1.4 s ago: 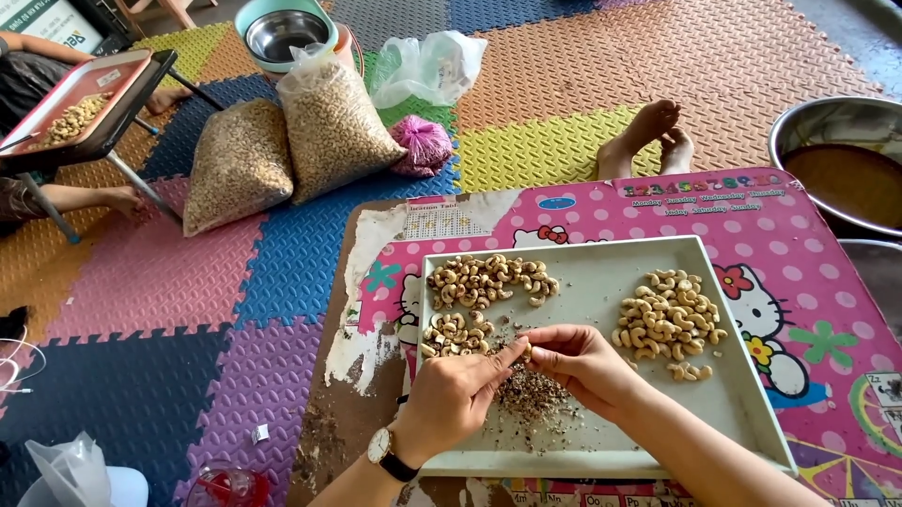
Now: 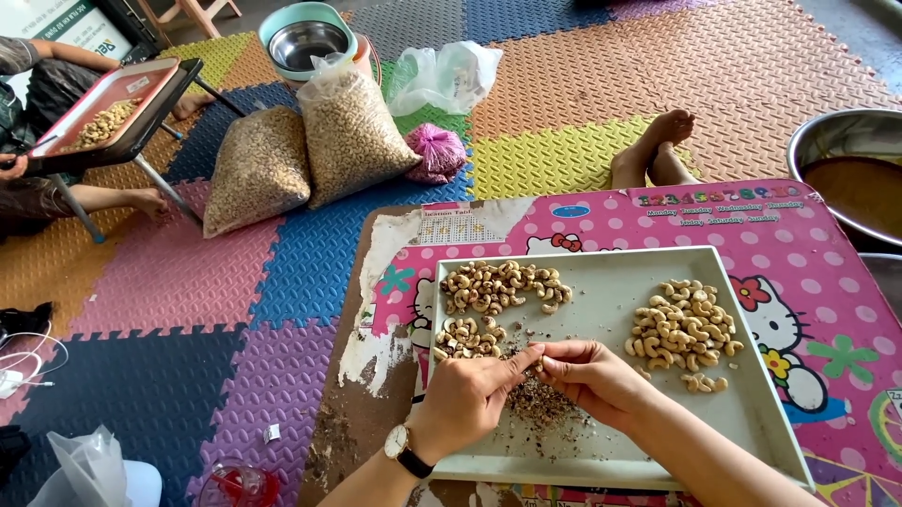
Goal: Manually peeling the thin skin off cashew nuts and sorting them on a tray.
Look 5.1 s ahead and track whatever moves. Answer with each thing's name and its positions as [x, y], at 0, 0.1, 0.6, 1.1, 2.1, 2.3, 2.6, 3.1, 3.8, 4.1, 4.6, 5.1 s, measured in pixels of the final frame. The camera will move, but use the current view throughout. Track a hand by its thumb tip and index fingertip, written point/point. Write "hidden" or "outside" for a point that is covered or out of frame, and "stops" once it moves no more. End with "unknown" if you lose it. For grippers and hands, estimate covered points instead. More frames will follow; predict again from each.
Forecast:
left hand: [510, 379]/[540, 344] [510, 378]/[540, 341] [508, 367]/[537, 339] [509, 373]/[527, 326] [513, 371]/[527, 334] stops
right hand: [551, 364]/[537, 351] [552, 363]/[539, 350] [550, 362]/[535, 348] [550, 361]/[532, 341] [543, 374]/[545, 363] [542, 374]/[546, 365] [542, 374]/[545, 365] [542, 373]/[547, 368] [539, 379]/[547, 372] [540, 377]/[547, 372] [539, 375]/[544, 367] [541, 375]/[541, 346]

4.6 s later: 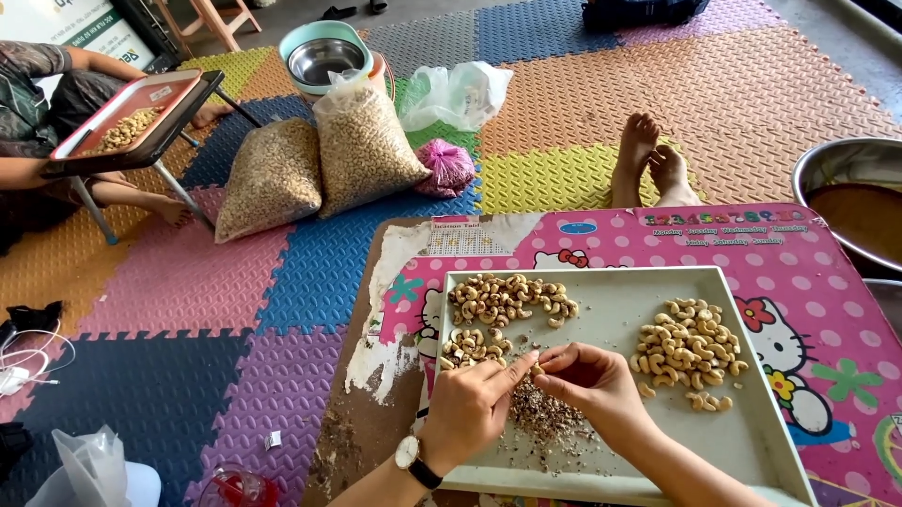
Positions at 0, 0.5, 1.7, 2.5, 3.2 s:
right hand: [543, 386]/[548, 378] [544, 386]/[545, 358] stops

